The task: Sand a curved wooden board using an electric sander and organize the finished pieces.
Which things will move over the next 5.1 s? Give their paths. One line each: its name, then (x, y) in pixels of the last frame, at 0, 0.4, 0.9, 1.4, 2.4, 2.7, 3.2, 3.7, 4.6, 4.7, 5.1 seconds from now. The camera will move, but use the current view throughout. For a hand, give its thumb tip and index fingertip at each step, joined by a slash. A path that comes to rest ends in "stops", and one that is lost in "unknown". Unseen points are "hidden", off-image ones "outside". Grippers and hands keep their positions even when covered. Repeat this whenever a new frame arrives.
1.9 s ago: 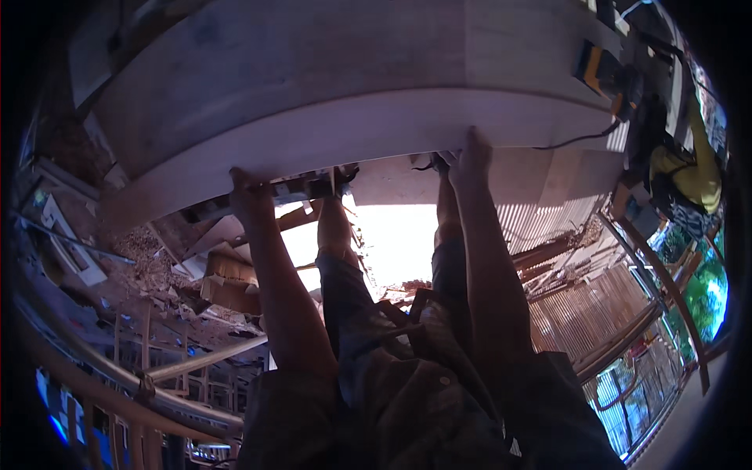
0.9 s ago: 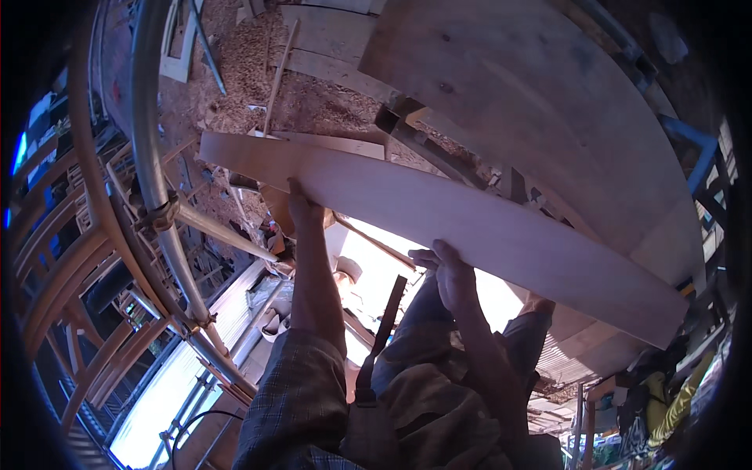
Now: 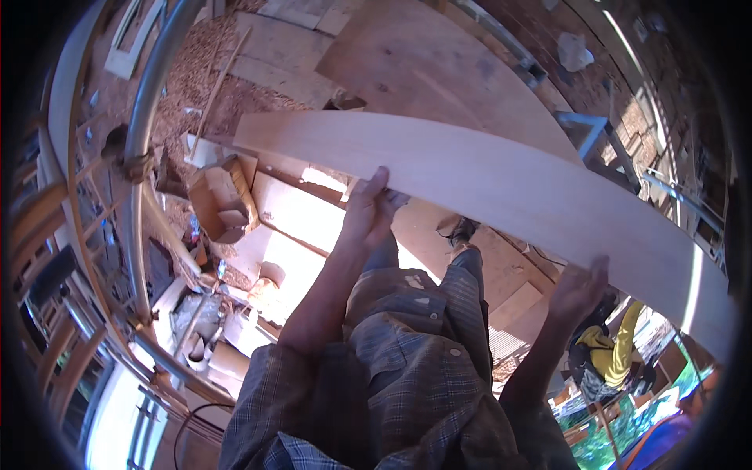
long sanded wooden board: (505, 188) (558, 201) (619, 247) (663, 390) outside outside outside outside (402, 457) (411, 457) outside
left hand: (378, 168)/(395, 163) (451, 183)/(470, 175) (459, 248)/(458, 237) (427, 349)/(423, 344) outside outside outside outside outside outside outside
right hand: (581, 257)/(594, 243) (679, 293)/(680, 248) unknown

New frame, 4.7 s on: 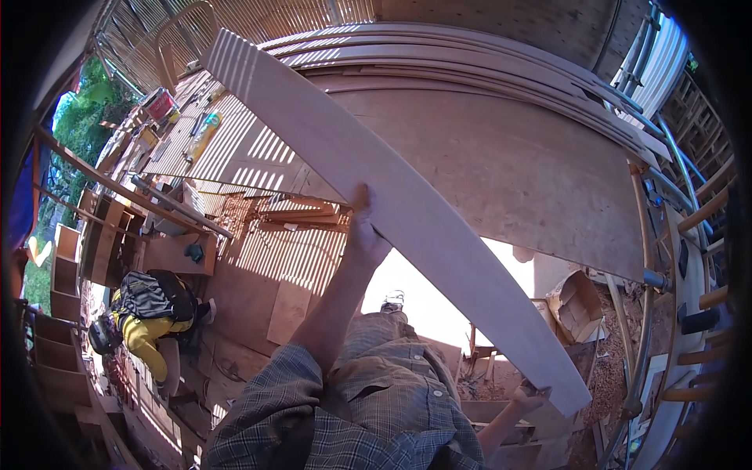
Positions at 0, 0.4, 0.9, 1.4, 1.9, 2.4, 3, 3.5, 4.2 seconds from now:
long sanded wooden board: (390, 194) (373, 153) (370, 113) (389, 116) (382, 80) (429, 32) (446, 32) (450, 31) (441, 28)
left hand: (365, 186)/(387, 174) (327, 132)/(349, 127) (316, 99)/(323, 92) (326, 106)/(333, 101) (326, 79)/(330, 75) (318, 53)/(323, 51) (328, 52)/(330, 48) (357, 39)/(356, 40) (361, 39)/(361, 38)
right hand: (553, 391)/(548, 377) (573, 346)/(574, 324) (563, 244)/(557, 230) (575, 202)/(564, 197) (582, 151)/(572, 144) (518, 53)/(510, 54) (501, 39)/(496, 42) (497, 43)/(497, 50) (464, 46)/(475, 40)

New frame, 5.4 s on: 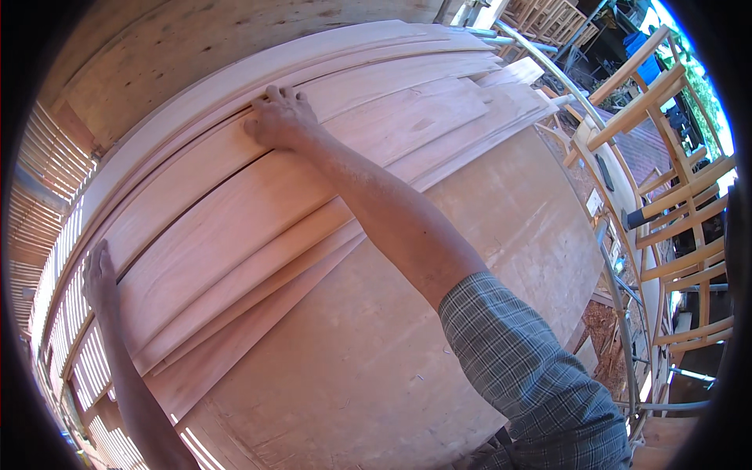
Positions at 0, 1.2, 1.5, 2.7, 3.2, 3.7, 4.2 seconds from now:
long pale wooden board: (229, 147) (229, 147) (229, 147) (229, 147) (229, 147) (295, 104) (465, 126)
left hand: (102, 251)/(102, 240) (119, 292)/(108, 278) (125, 294)/(120, 283) (218, 228)/(207, 216) (273, 200)/(242, 185) (269, 201)/(236, 184) (220, 273)/(189, 284)
right hand: (249, 120)/(262, 101) (345, 174)/(344, 142) (346, 167)/(347, 133) (346, 138)/(353, 110) (478, 48)/(480, 55) (466, 53)/(467, 60) (581, 105)/(575, 103)

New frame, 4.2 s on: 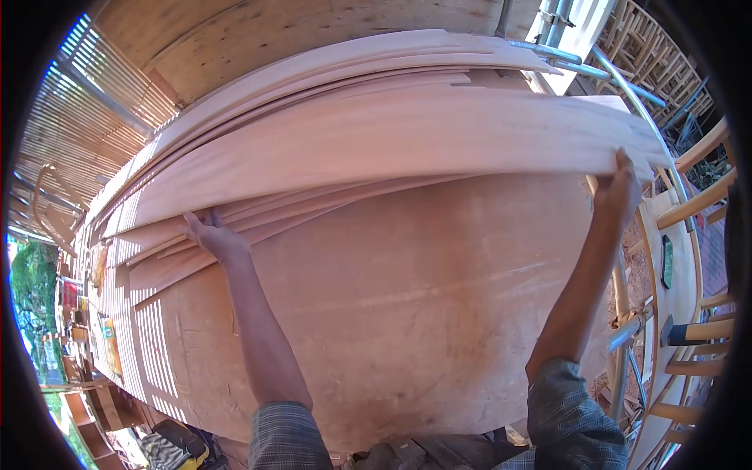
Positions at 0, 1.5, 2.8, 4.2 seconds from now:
long pale wooden board: (364, 139) (267, 339) (308, 386) (202, 412)
long pink streaked wooden board: hidden (273, 310) (306, 336) (225, 344)
left hand: (185, 208)/(181, 210) (273, 361)/(295, 365) (299, 399)/(278, 378) (219, 214)/(200, 200)
right hand: (622, 147)/(619, 145) (610, 274)/(598, 295) (407, 389)/(403, 360) (373, 104)/(384, 86)

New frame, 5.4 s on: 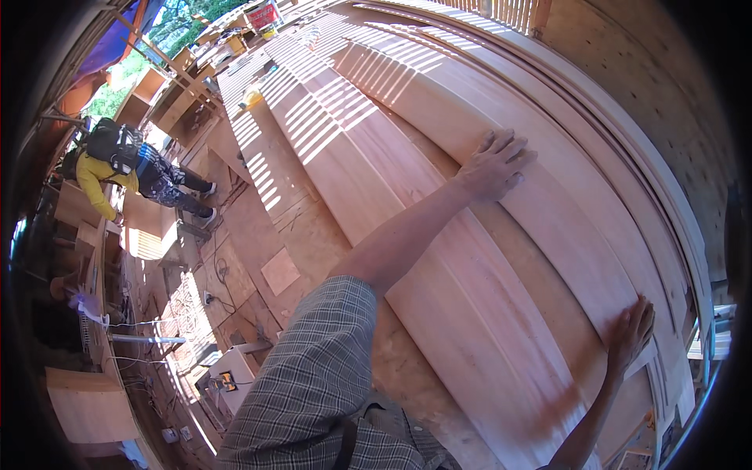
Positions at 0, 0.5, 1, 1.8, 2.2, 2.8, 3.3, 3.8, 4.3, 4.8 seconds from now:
long pale wooden board: (394, 276) (394, 276) (394, 276) (406, 287) (368, 272) (402, 263) (443, 374) (484, 403) (503, 416) (481, 376)
shorter pink wooden board: (529, 194) (500, 206) (552, 257) stops
left hand: (521, 177)/(533, 153) (456, 175)/(462, 149) (335, 167)/(310, 158) (333, 176)/(317, 163) (336, 183)/(316, 167) (297, 183)/(308, 170) (354, 176)/(362, 148) (395, 288)/(424, 266) (342, 187)/(332, 154) (296, 181)/(289, 174)
right hand: (629, 312)/(645, 298) (622, 346)/(636, 336) (596, 374)/(614, 363) (441, 393)/(489, 358) (428, 364)/(472, 337) (381, 319)/(422, 310) (483, 420)/(511, 432) (514, 458)/(530, 468) (534, 465)/outside (542, 438)/(552, 444)

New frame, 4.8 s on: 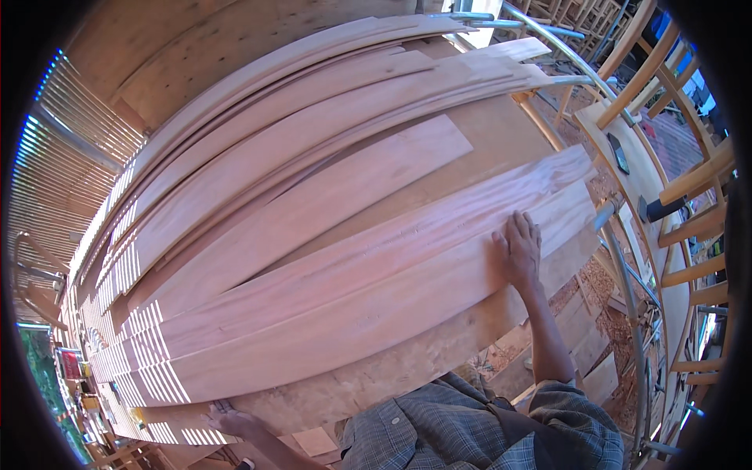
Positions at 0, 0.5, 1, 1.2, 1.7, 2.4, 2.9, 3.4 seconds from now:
long pale wooden board: (370, 323) (343, 334) (297, 350) (294, 347) (294, 338) (338, 357) (398, 406) (409, 420)
left hand: (207, 407)/(203, 410) (216, 400)/(201, 410) (220, 400)/(203, 406) (218, 396)/(201, 403) (209, 395)/(213, 384) (187, 401)/(185, 381) (237, 412)/(237, 382) (290, 356)/(303, 314)
right hand: (500, 233)/(513, 219) (356, 300)/(353, 275) (366, 354)/(337, 313) (378, 360)/(338, 319) (389, 351)/(341, 309) (436, 397)/(391, 379) (483, 456)/(499, 436) outside

